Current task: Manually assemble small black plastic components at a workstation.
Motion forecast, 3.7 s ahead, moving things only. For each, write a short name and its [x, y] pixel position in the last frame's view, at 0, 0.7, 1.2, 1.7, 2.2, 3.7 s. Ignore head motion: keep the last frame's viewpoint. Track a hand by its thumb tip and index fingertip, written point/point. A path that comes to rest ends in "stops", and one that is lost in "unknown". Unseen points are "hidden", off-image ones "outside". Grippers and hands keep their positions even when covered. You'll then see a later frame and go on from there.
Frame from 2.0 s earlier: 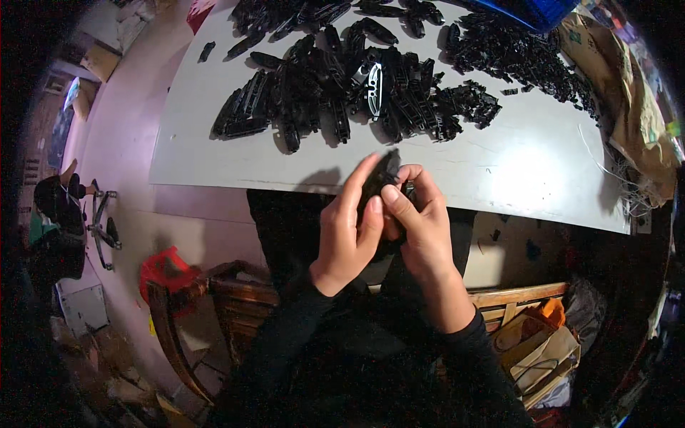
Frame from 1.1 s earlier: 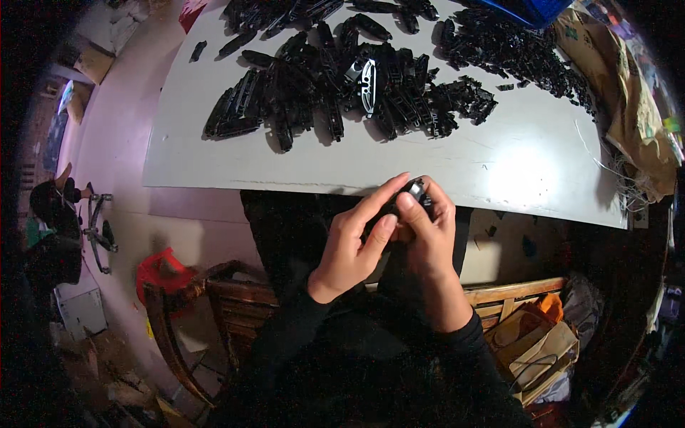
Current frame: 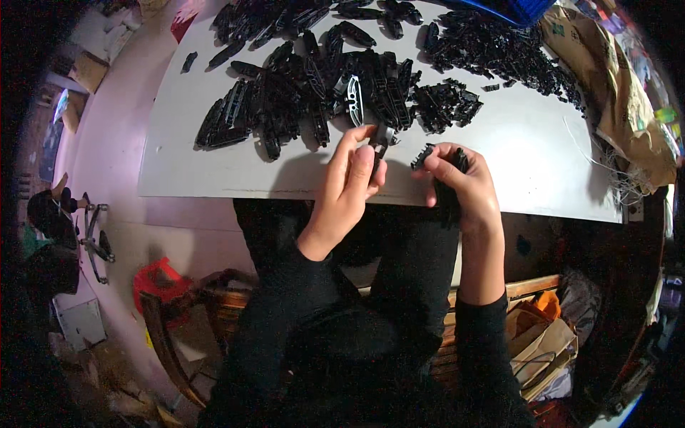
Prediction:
black oblong plastic shell: [451, 187] [411, 222] hidden hidden hidden hidden
black oblong plastic shell: [380, 144] [386, 211] hidden hidden hidden hidden
glossy black oblong plastic shell: [355, 100] [355, 100] [353, 101] [353, 115] [365, 155] [436, 153]
small black plastic clip: hidden [383, 138] [381, 136] [399, 142] [365, 184] hidden
left hand: [370, 146]/[381, 133] [373, 227]/[387, 184] [365, 123]/[355, 104] [346, 123]/[342, 106] [349, 150]/[368, 135] [318, 143]/[307, 121]
right hand: [427, 158]/[426, 160] [375, 220]/[382, 215] [386, 139]/[391, 133] [404, 153]/[408, 151] [374, 191]/[375, 183] [420, 143]/[427, 143]

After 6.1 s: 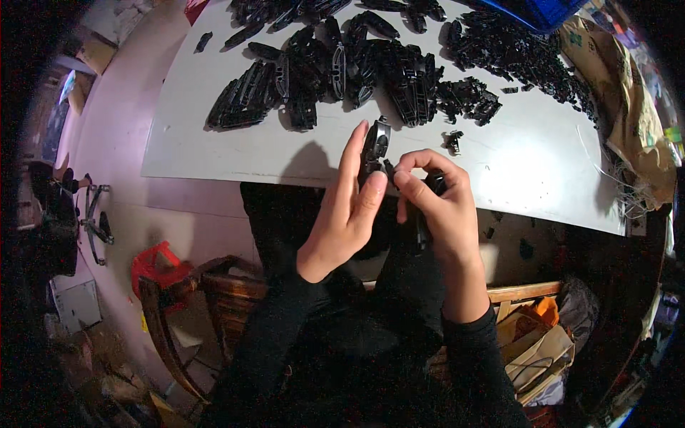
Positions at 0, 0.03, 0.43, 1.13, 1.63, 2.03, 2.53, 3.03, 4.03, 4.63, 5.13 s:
black oblong plastic shell: [376, 150] [376, 150] [392, 172] hidden hidden hidden hidden hidden hidden hidden hidden
black oblong plastic shell: [239, 118] [239, 118] [239, 118] [249, 125] [327, 150] [399, 159] [389, 170] [387, 165] [424, 205] [458, 140] [458, 199]
black oblong plastic shell: [305, 111] [305, 111] [305, 111] [305, 111] [305, 111] [305, 111] [305, 111] [305, 111] [305, 111] [305, 111] [296, 131]
small black plastic clip: [454, 143] [454, 143] [454, 143] [454, 143] [460, 142] [424, 180] [418, 194] [409, 205] hidden hidden hidden
small black plastic clip: hidden hidden hidden hidden hidden [458, 140] [458, 140] [458, 140] [458, 140] [450, 136] [427, 176]
left hand: [380, 173]/[364, 125] [382, 176]/[364, 126] [386, 193]/[383, 142] [241, 138]/[232, 116] [335, 164]/[332, 141] [415, 187]/[406, 146] [409, 198]/[394, 151] [391, 193]/[393, 150] [413, 238]/[423, 183] [299, 100]/[280, 110] [297, 134]/[279, 139]
right hand: [396, 178]/[396, 178] [395, 178]/[395, 177] [392, 182]/[397, 175] [439, 180]/[444, 167] [461, 149]/[464, 134] [429, 186]/[425, 166] [425, 200]/[432, 191] [417, 205]/[420, 198] [407, 211]/[413, 205] [447, 137]/[456, 125] [431, 182]/[432, 179]

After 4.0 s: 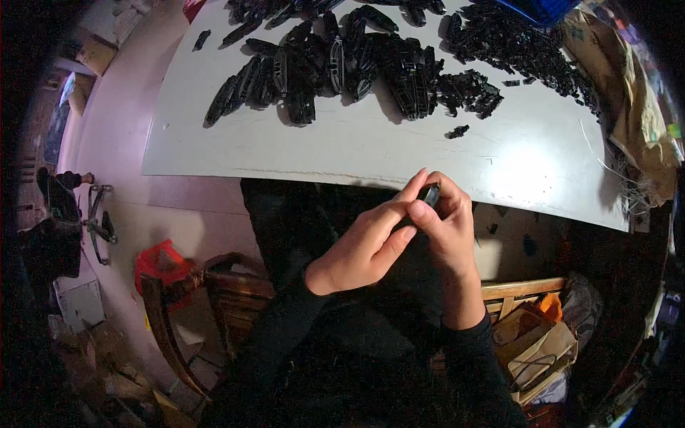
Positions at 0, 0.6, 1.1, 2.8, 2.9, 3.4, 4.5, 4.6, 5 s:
black oblong plastic shell: [425, 199] [460, 134] [459, 192] hidden hidden [432, 182] hidden hidden hidden
black oblong plastic shell: [304, 107] [304, 107] [296, 125] hidden hidden hidden hidden hidden hidden
black oblong plastic shell: hidden hidden hidden hidden hidden [330, 130] [377, 175] [378, 174] [378, 183]
small black plastic clip: [458, 132] [451, 129] [428, 169] hidden hidden hidden hidden hidden hidden
small black plastic clip: hidden hidden hidden hidden hidden [410, 138] [382, 188] [383, 189] [381, 199]
left hand: [414, 232]/[424, 177] [299, 95]/[280, 106] [297, 128]/[279, 134] [325, 94]/[312, 85] [321, 95]/[308, 86] [313, 125]/[336, 113] [381, 203]/[370, 142] [380, 205]/[369, 143] [379, 215]/[370, 156]
right hand: [408, 205]/[414, 199] [448, 131]/[458, 118] [432, 176]/[434, 173] [466, 100]/[465, 88] [465, 100]/[464, 89] [414, 141]/[417, 144] [380, 194]/[388, 194] [380, 197]/[385, 198] [377, 207]/[383, 209]

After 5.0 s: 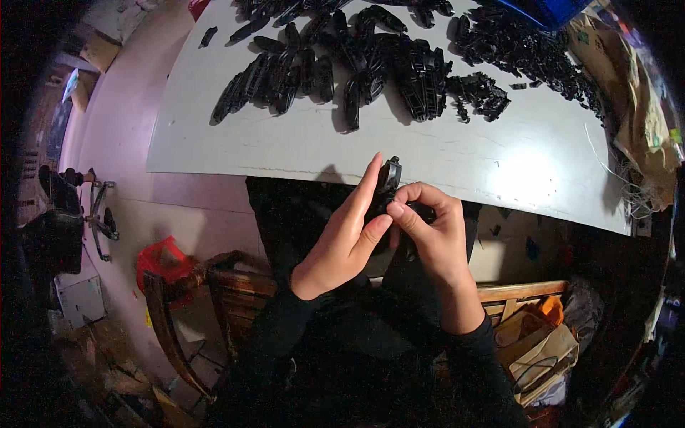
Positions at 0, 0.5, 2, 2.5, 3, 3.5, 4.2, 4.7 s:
black oblong plastic shell: [387, 184] [386, 201] hidden hidden hidden hidden hidden hidden
black oblong plastic shell: [352, 105] [352, 105] [368, 137] [404, 160] [409, 176] [451, 114] [462, 177] [458, 187]
black oblong plastic shell: hidden hidden hidden hidden hidden hidden [403, 132] [421, 159]
small black plastic clip: [462, 112] [462, 112] [442, 157] [411, 175] hidden hidden hidden hidden
left hand: [388, 216]/[379, 156] [387, 232]/[380, 170] [367, 149]/[364, 132] [400, 182]/[396, 134] [403, 199]/[408, 146] [396, 109]/[413, 88] [398, 135]/[414, 121] [420, 191]/[420, 131]
right hand: [386, 208]/[392, 210] [384, 215]/[393, 207] [452, 158]/[451, 161] [409, 188]/[411, 187] [413, 182]/[416, 170] [443, 118]/[449, 98] [434, 174]/[435, 166] [430, 185]/[426, 176]

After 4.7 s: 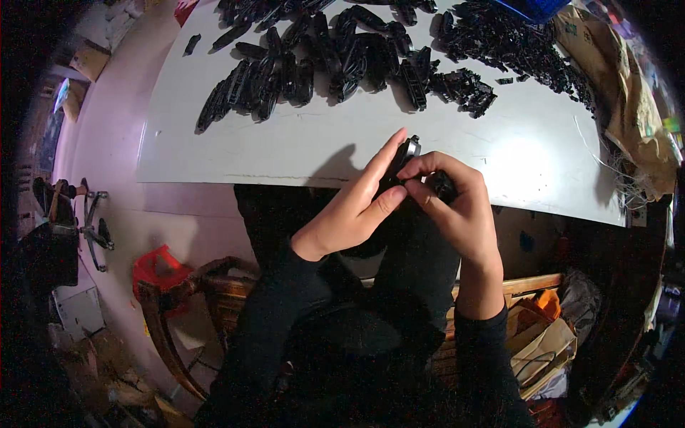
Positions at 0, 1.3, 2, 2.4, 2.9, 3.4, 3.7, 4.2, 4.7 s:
black oblong plastic shell: [402, 160] hidden [438, 186] [424, 216] hidden hidden hidden hidden hidden
black oblong plastic shell: [413, 86] [389, 100] [403, 152] [396, 204] hidden hidden hidden hidden hidden
black oblong plastic shell: hidden hidden hidden hidden hidden [351, 65] [392, 114] [402, 126] [409, 123]
small black plastic clip: hidden hidden [495, 118] [495, 118] [495, 118] [482, 124] [463, 149] [481, 121] [429, 151]
left hand: [404, 193]/[401, 132] [380, 103]/[386, 92] [392, 172]/[393, 120] [381, 226]/[405, 176] [373, 145]/[375, 114] [359, 75]/[350, 46] [395, 126]/[400, 111] [410, 133]/[415, 122] [417, 133]/[413, 114]
right hand: [413, 186]/[409, 177] [485, 107]/[478, 99] [406, 153]/[410, 157] [386, 212]/[394, 209] [376, 237]/[385, 217] [484, 134]/[487, 133] [469, 153]/[466, 150] [480, 123]/[480, 123] [437, 150]/[435, 148]

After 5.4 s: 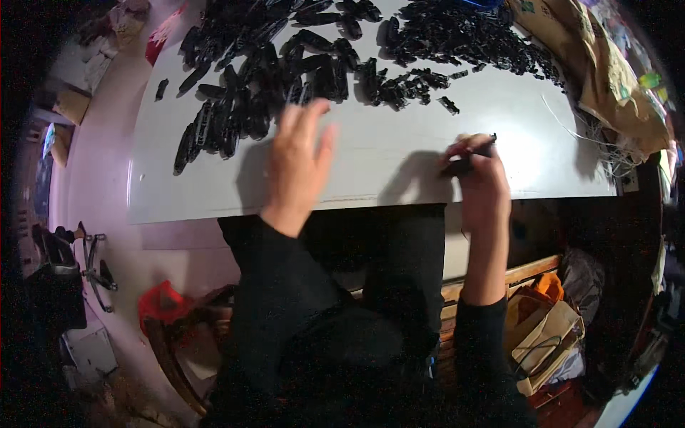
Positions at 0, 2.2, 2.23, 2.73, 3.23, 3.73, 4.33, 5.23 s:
black oblong plastic shell: [467, 163] [417, 191] [413, 209] hidden hidden hidden hidden hidden
black oblong plastic shell: hidden [389, 180] [399, 176] [410, 190] [422, 204] [400, 207] hidden hidden
black oblong plastic shell: hidden [321, 105] [321, 105] [350, 128] [358, 152] [367, 171] hidden hidden
black oblong plastic shell: hidden [330, 88] [330, 88] [330, 88] [330, 88] [330, 88] [327, 86] [335, 131]
small black plastic clip: [448, 105] [448, 105] [448, 105] [450, 106] [391, 171] hidden hidden hidden
left hand: [340, 133]/[338, 111] [383, 195]/[382, 151] [381, 189]/[380, 145] [340, 138]/[338, 123] [355, 159]/[359, 141] [364, 191]/[360, 140] [341, 111]/[335, 85] [340, 139]/[342, 123]
right hand: [474, 156]/[470, 148] [395, 177]/[403, 182] [411, 170]/[413, 174] [451, 113]/[456, 104] [394, 171]/[394, 175] [372, 173]/[375, 175] [394, 128]/[394, 126] [396, 120]/[395, 125]

